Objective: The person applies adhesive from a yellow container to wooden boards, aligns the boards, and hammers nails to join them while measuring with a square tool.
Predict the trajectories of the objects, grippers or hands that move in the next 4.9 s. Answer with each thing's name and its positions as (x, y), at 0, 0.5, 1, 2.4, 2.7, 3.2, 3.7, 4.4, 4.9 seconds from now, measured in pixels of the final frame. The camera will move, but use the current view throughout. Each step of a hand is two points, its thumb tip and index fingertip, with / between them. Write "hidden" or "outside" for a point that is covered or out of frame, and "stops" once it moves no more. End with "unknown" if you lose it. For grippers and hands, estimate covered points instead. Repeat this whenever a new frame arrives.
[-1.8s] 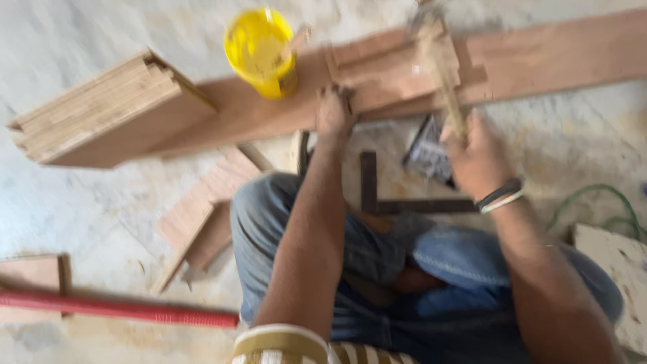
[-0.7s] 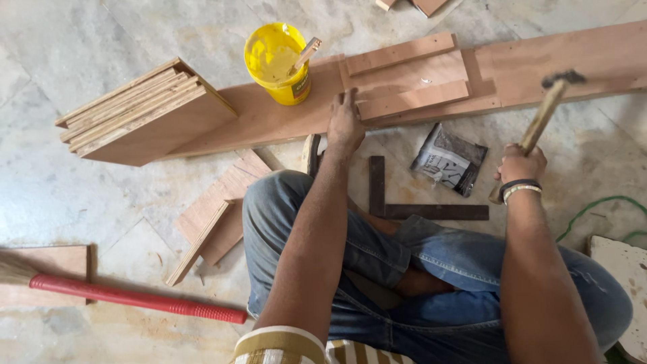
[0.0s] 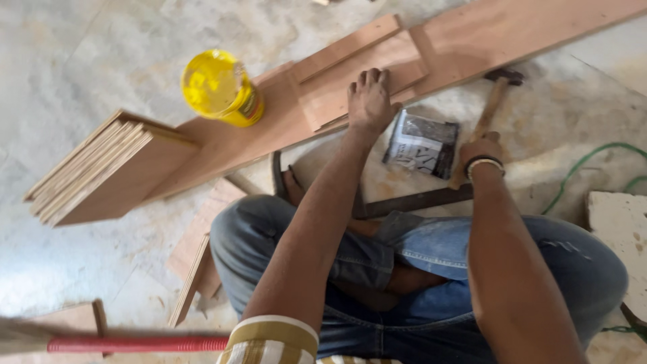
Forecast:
wooden-handled hammer: (487, 116) (479, 112) (523, 101) (470, 149) (483, 146) (502, 141) (505, 141) (507, 140) (464, 132)
plywood panel with two wooden strips: (359, 73) (356, 79) (364, 103) (369, 113) (375, 108) (362, 100) (352, 87) stops
left hand: (398, 105)/(386, 73) (387, 103)/(379, 83) (375, 90)/(360, 64) (371, 99)/(362, 77) (389, 99)/(381, 73) (386, 129)/(384, 101) (411, 174)/(414, 169) (405, 147)/(399, 153) (397, 118)/(387, 126)
right hand: (469, 145)/(491, 139) (454, 144)/(478, 134) (520, 131)/(532, 132) (498, 159)/(491, 145) (506, 162)/(505, 149) (522, 161)/(526, 156) (521, 161)/(524, 151) (517, 156)/(517, 164) (465, 126)/(450, 143)

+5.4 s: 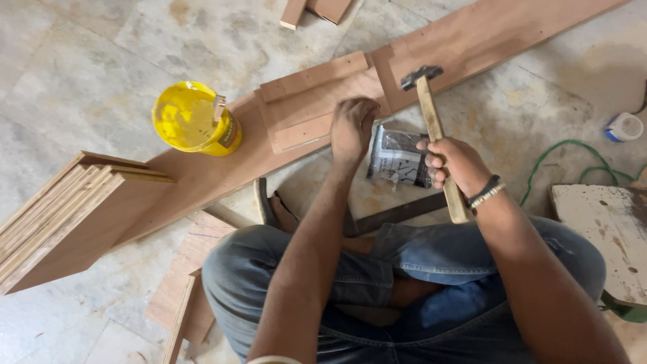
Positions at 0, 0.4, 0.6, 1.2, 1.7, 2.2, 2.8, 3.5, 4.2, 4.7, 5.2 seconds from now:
wooden-handled hammer: (434, 131) (424, 148) (422, 140) (406, 140) (426, 140) (402, 145) (444, 165) (437, 139) (427, 136) (433, 138) (421, 155)
plywood panel with two wooden strips: (321, 102) (328, 104) (326, 105) (322, 106) (326, 104) (323, 99) (329, 102) (329, 104) (328, 103) (330, 99) (339, 99)
left hand: (372, 108)/(374, 105) (373, 108)/(375, 106) (373, 111)/(375, 107) (369, 112)/(371, 107) (367, 129)/(357, 100) (359, 130)/(351, 104) (363, 130)/(352, 106) (363, 130)/(352, 107) (361, 132)/(350, 103) (317, 147)/(309, 122) (307, 150)/(300, 129)
right hand: (433, 146)/(421, 148) (426, 172)/(414, 155) (424, 168)/(415, 148) (409, 173)/(412, 168) (424, 171)/(417, 151) (405, 176)/(405, 162) (479, 177)/(472, 157) (472, 152)/(468, 132) (438, 165)/(438, 166) (447, 168)/(449, 169) (438, 182)/(447, 182)

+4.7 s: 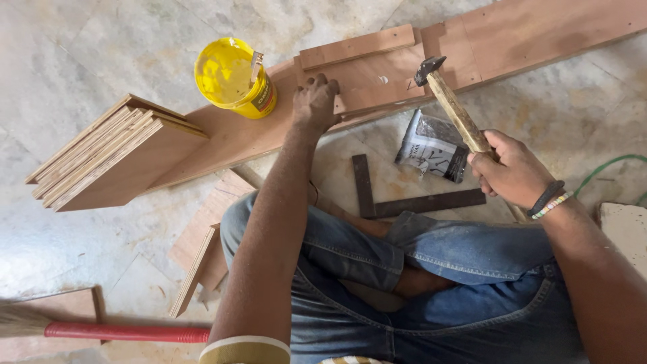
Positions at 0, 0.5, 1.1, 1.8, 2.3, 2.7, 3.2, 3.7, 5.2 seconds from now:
wooden-handled hammer: (463, 123) (447, 140) (438, 165) (435, 171) (429, 179) (429, 179) (428, 179) (403, 133) (395, 10)
plywood panel with two wooden strips: (362, 73) (369, 74) (371, 76) (372, 72) (363, 74) (407, 78) (402, 54) (397, 52) (392, 52)
small metal nail: (409, 84) (409, 84) (409, 84) (409, 84) (409, 84) (442, 38) hidden hidden hidden
left hand: (340, 119)/(336, 91) (329, 121)/(326, 97) (332, 125)/(321, 98) (333, 120)/(320, 90) (327, 87)/(303, 104) (361, 120)/(323, 79) (353, 68)/(331, 53) (336, 49)/(341, 55) (335, 49)/(338, 54)
right hand: (472, 157)/(474, 159) (459, 170)/(469, 172) (466, 189)/(463, 170) (461, 193)/(456, 171) (435, 120)/(449, 99) (476, 77)/(486, 65) (409, 182)/(412, 172) (413, 143)/(424, 147) (392, 28)/outside

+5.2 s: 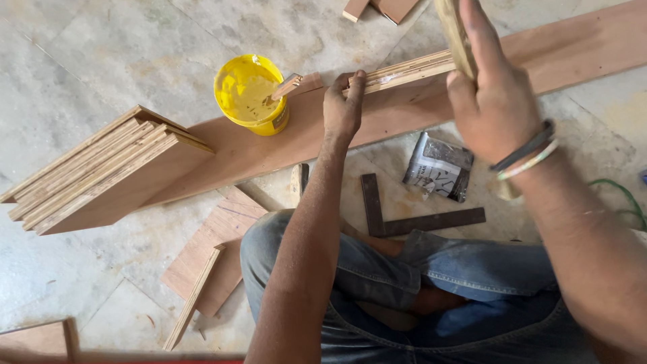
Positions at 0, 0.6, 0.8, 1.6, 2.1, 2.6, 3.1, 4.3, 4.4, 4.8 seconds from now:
wooden-handled hammer: (460, 51) (438, 73) (415, 103) (513, 133) (486, 128) (484, 109) (476, 107) (517, 169) (510, 163) (486, 136)
plywood panel with two wooden strips: (417, 81) (419, 78) (422, 81) (435, 101) (411, 100) (416, 94) (413, 95) (395, 89) stops
small metal nail: hidden hidden hidden (481, 70) (458, 109) (459, 116) (459, 113) (449, 102) stops
left hand: (360, 76)/(358, 79) (360, 76)/(360, 80) (360, 76)/(359, 79) (383, 123)/(367, 105) (376, 144)/(368, 117) (372, 139)/(363, 112) (367, 139)/(361, 115) (431, 123)/(427, 96) stops
right hand: (446, 65)/outside (436, 101)/(437, 39) (423, 125)/(407, 67) (515, 104)/(496, 109) (473, 115)/(469, 118) (464, 130)/(472, 119) (460, 129)/(475, 108) (510, 169)/(502, 163) (500, 170)/(496, 164) (477, 169)/(470, 178)

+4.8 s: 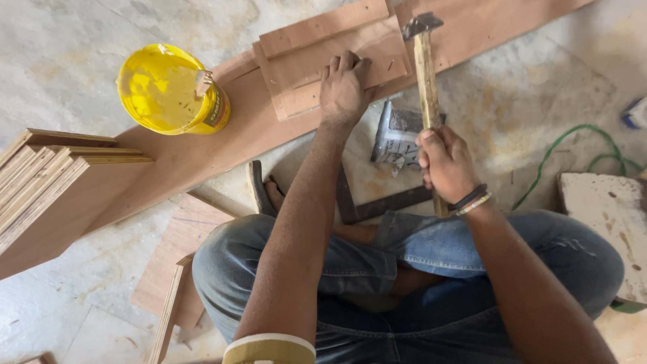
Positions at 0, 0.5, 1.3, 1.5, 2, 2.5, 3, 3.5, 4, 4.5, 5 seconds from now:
wooden-handled hammer: (429, 101) (530, 66) (508, 66) (464, 107) (482, 91) (486, 104) (471, 102) (435, 111) (421, 112) (453, 100) (418, 115)
small metal nail: hidden hidden hidden hidden hidden hidden (398, 87) (386, 66) (385, 69) stops
left hand: (375, 91)/(369, 64) (372, 90)/(368, 61) (368, 89)/(361, 62) (371, 97)/(363, 68) (396, 137)/(392, 137) (391, 160)/(388, 162) (398, 92)/(399, 80) (385, 68)/(384, 66) (383, 69)/(382, 66) (381, 77)/(372, 53) (374, 94)/(365, 63)
right hand: (424, 138)/(420, 148) (519, 102)/(488, 119) (493, 116)/(479, 127) (459, 125)/(447, 135) (474, 116)/(458, 127) (470, 128)/(460, 135) (458, 127)/(450, 135) (436, 146)/(425, 132) (421, 145)/(421, 139) (446, 143)/(439, 123) (420, 148)/(428, 133)

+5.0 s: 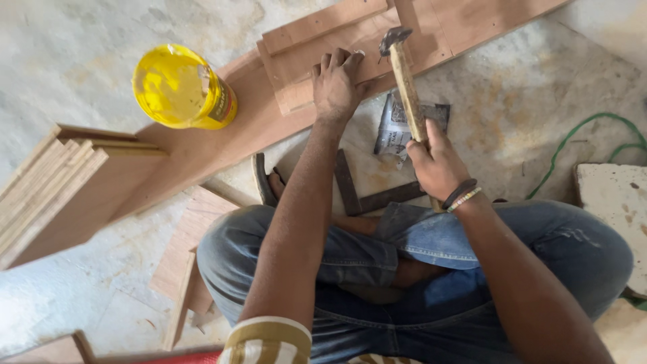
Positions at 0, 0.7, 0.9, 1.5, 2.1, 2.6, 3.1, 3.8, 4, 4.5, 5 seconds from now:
wooden-handled hammer: (409, 103) (430, 76) (552, 75) (579, 111) (402, 95) (403, 106) (429, 83) (523, 62) (518, 72) (506, 87) (501, 83)
left hand: (370, 84)/(359, 53) (370, 85)/(359, 54) (367, 86)/(358, 55) (371, 81)/(358, 51) (370, 81)/(354, 46) (373, 78)/(342, 34) (371, 78)/(342, 37) (365, 80)/(360, 63) (396, 126)/(384, 124) (411, 157)/(401, 155) (396, 135)/(392, 130)
right hand: (412, 137)/(420, 122) (426, 113)/(425, 103) (490, 116)/(492, 103) (544, 129)/(528, 119) (400, 128)/(404, 123) (395, 139)/(398, 134) (430, 125)/(427, 120) (497, 109)/(492, 110) (498, 110)/(490, 109) (488, 126)/(478, 124) (483, 123)/(475, 120)

